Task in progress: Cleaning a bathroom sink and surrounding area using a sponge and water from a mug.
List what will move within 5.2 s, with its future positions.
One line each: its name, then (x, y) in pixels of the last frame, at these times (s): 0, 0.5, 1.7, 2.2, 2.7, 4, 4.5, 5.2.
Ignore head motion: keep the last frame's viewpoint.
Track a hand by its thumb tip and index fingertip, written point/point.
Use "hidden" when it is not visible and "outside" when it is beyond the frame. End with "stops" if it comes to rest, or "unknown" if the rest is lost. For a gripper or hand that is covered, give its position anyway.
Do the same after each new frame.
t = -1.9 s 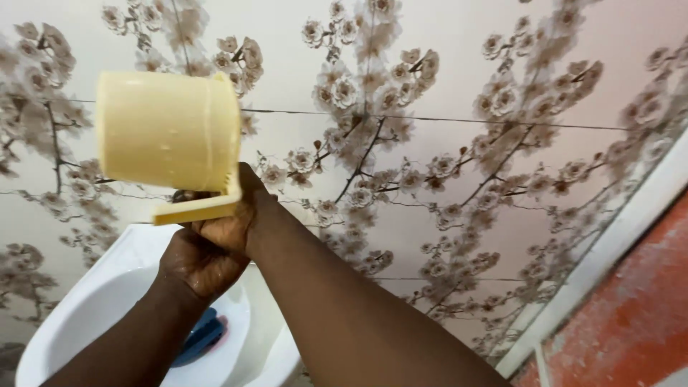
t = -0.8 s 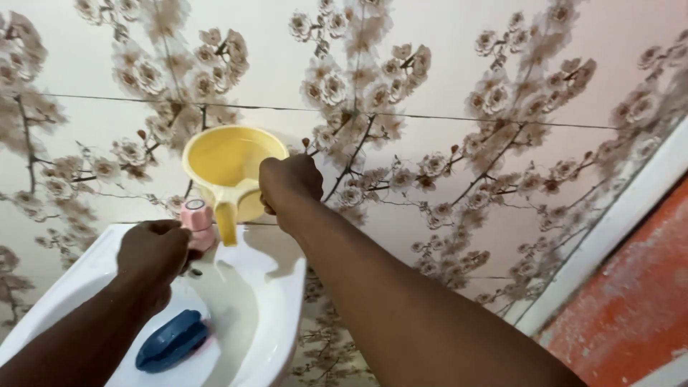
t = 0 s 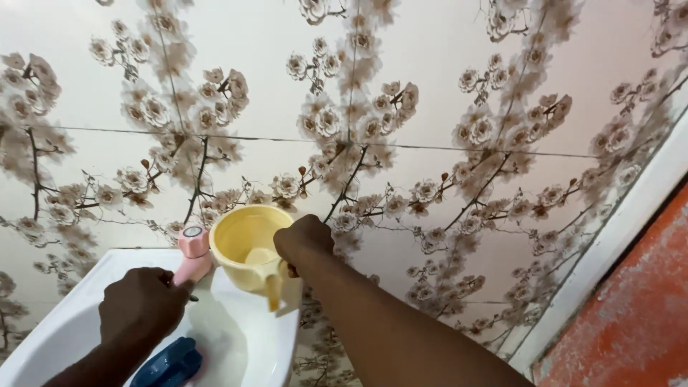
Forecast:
yellow plastic mug: (253, 247) (237, 251) (250, 243) (256, 251) stops
left hand: (193, 286)/(176, 299) (197, 286)/(174, 307) (188, 298)/(185, 297) (174, 308)/(170, 300) (139, 377)/(133, 351) outside outside outside
right hand: (286, 239)/(293, 243) (266, 218)/(267, 210) (232, 279)/(226, 247) (189, 305)/(182, 283) (204, 384)/(214, 372) outside/(232, 382) outside outside

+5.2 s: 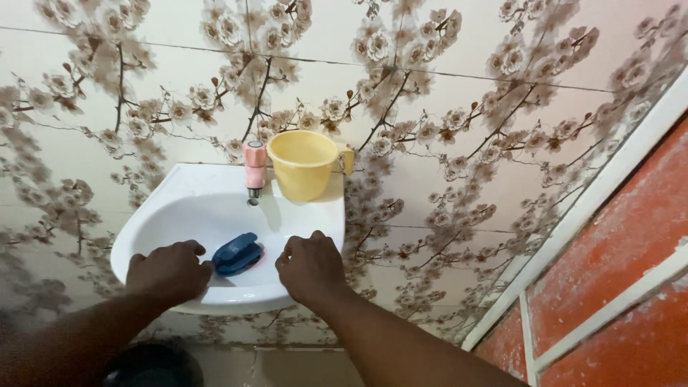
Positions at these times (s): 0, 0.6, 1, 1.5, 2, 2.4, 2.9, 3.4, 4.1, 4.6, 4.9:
blue scrub brush: (237, 255) (239, 255) (207, 257) (212, 236) (205, 257) (241, 259) (247, 255) (223, 249) (240, 251) stops
left hand: (209, 269)/(202, 258) (239, 257)/(225, 256) (220, 252)/(195, 260) (221, 238)/(198, 253) (206, 257)/(189, 257) (240, 269)/(228, 264) (244, 262)/(227, 257) (233, 253)/(212, 264) (222, 257)/(211, 260) (222, 257)/(217, 263) (221, 253)/(218, 263)

